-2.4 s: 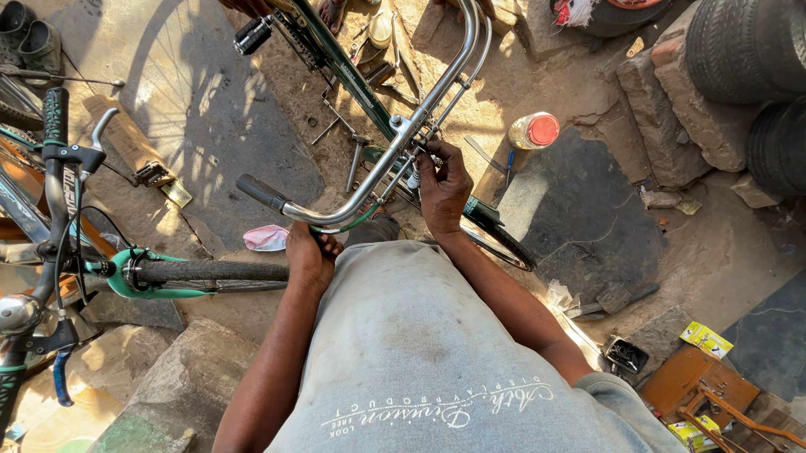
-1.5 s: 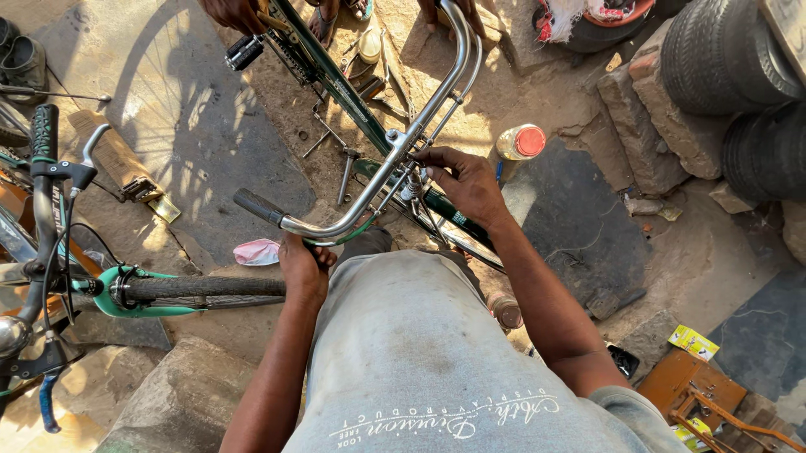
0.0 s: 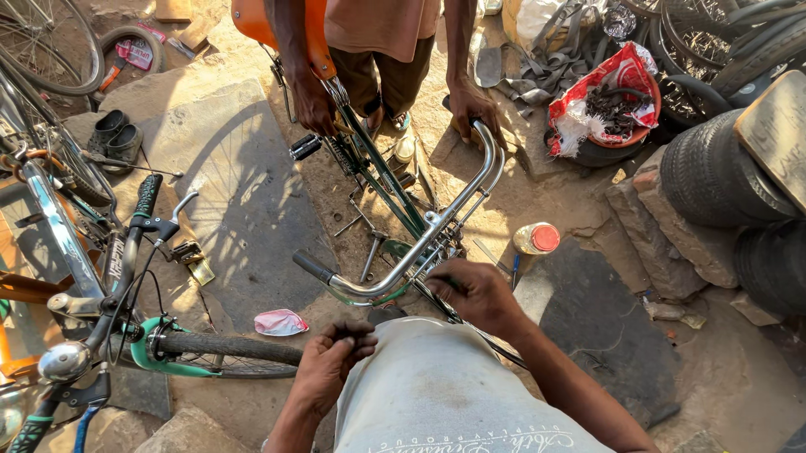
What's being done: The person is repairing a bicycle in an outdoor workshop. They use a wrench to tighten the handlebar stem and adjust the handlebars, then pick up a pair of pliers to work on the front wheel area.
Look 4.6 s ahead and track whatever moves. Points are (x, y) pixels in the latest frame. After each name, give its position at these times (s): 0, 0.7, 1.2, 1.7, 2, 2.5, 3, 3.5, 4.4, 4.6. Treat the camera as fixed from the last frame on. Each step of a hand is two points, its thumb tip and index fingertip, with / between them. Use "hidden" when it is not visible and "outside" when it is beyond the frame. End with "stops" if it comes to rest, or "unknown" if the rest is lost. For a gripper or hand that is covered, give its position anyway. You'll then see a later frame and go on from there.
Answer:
dark green bicycle with chrome handlebar: (435, 223) (442, 219) (448, 213) stops
left hand: (352, 339)/(361, 326) (424, 271)/(433, 255) (429, 248)/(428, 237) (441, 233)/(455, 226) (447, 232)/(456, 229) (447, 232)/(454, 233) (445, 238)/(454, 233) stops
right hand: (427, 286)/(425, 278) (445, 291)/(437, 275) (496, 238)/(490, 236) (467, 242)/(467, 238) (464, 244)/(465, 239) (463, 247)/(463, 239) (466, 248)/(466, 237) (463, 255)/(464, 238) (468, 250)/(461, 240) (470, 249)/(463, 239)

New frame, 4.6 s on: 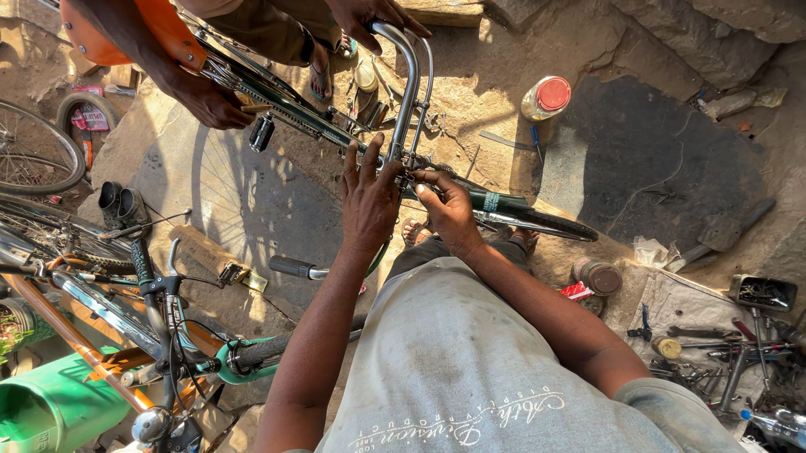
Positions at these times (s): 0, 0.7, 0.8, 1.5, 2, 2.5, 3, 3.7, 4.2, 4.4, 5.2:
dark green bicycle with chrome handlebar: (389, 160) (387, 161) (388, 163) (384, 164) (392, 164) (395, 148) (365, 164) (370, 163) (366, 175) (367, 182) (372, 184)
left hand: (395, 184)/(399, 169) (391, 188)/(403, 175) (393, 188)/(402, 173) (390, 188)/(398, 172) (406, 186)/(406, 174) (431, 179)/(412, 160) (399, 173)/(381, 165) (388, 170)/(379, 167) (384, 182)/(377, 176) (394, 189)/(378, 184) (394, 193)/(374, 189)
right hand: (420, 188)/(412, 179) (425, 191)/(419, 174) (426, 189)/(421, 173) (423, 190)/(419, 169) (441, 180)/(434, 171) (556, 162)/(544, 153) (590, 128)/(581, 123) (436, 188)/(426, 177) (432, 185)/(422, 178) (418, 179)/(410, 174) (404, 189)/(388, 189)

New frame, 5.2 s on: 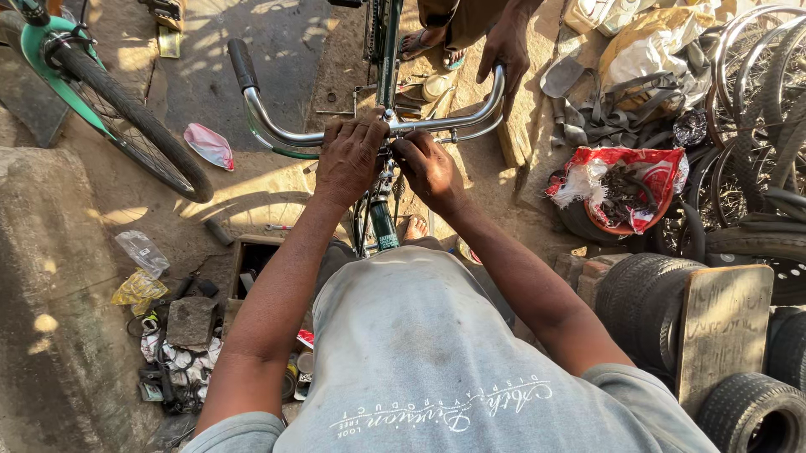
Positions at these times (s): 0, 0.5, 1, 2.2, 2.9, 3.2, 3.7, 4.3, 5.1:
left hand: (378, 150)/(383, 127) (381, 154)/(384, 127) (366, 157)/(361, 143) (316, 167)/(330, 174) (363, 183)/(367, 191) (358, 184)/(362, 192) (236, 140)/(264, 140) (258, 132)/(268, 135) (262, 134)/(272, 136)

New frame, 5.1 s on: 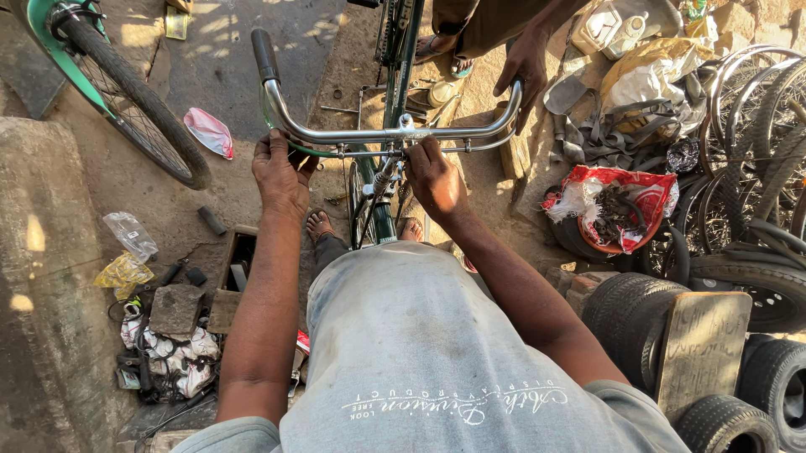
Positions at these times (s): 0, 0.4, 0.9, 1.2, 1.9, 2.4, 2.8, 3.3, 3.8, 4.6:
dark green bicycle with chrome handlebar: (405, 128) (407, 126) (406, 127) (404, 125) (403, 123) (403, 126) (414, 124) (420, 127) (425, 130) (432, 129)
left hand: (275, 131)/(284, 134) (275, 129)/(284, 133) (355, 166)/(361, 161) (401, 161)/(400, 151) (404, 160)/(400, 143) (388, 168)/(388, 164) (396, 176)/(400, 153) (405, 158)/(423, 146) (407, 161)/(427, 148) (414, 165)/(426, 146)
right hand: (407, 161)/(409, 153) (407, 159)/(409, 152) (407, 156)/(405, 139) (407, 160)/(407, 142) (410, 157)/(414, 144) (420, 171)/(414, 164) (422, 163)/(427, 157) (425, 164)/(434, 161) (428, 167)/(434, 167) (429, 161)/(432, 155)

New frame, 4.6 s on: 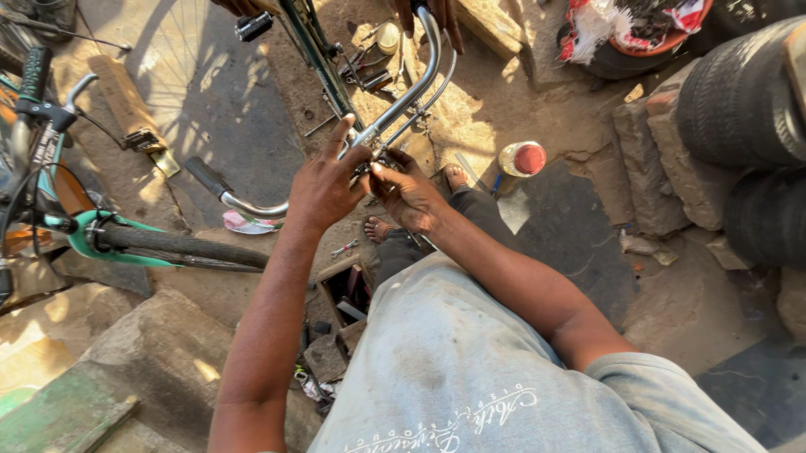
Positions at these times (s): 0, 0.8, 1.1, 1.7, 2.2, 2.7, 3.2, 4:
right hand: (379, 168)/(385, 150) (375, 168)/(383, 150) (374, 175)/(384, 152) (376, 176)/(391, 153) (379, 175)/(391, 155) (444, 105)/(438, 108) (449, 51)/(439, 53) (451, 45)/(444, 48)

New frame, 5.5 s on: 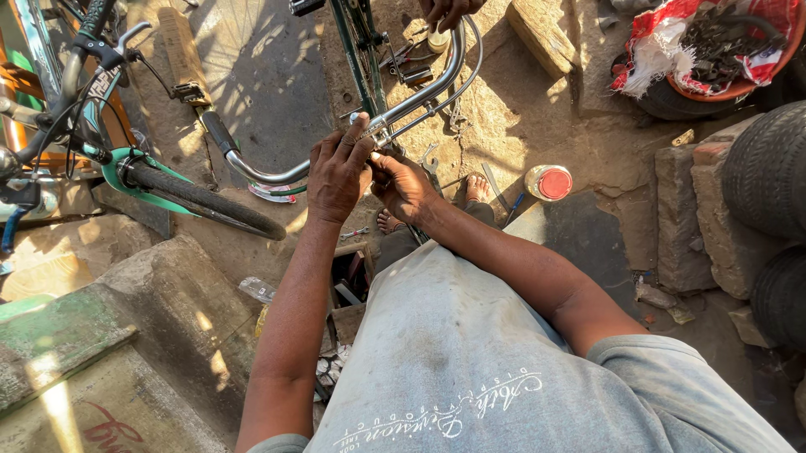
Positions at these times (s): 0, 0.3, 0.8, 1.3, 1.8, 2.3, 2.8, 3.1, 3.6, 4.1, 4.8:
left hand: (358, 155)/(367, 141) (368, 162)/(368, 144) (368, 170)/(367, 141) (369, 167)/(368, 143) (370, 165)/(366, 141) (372, 163)/(363, 150) (372, 159)/(364, 147) (364, 154)/(366, 143) (373, 161)/(366, 142) (362, 158)/(360, 135) (253, 196)/(270, 190)

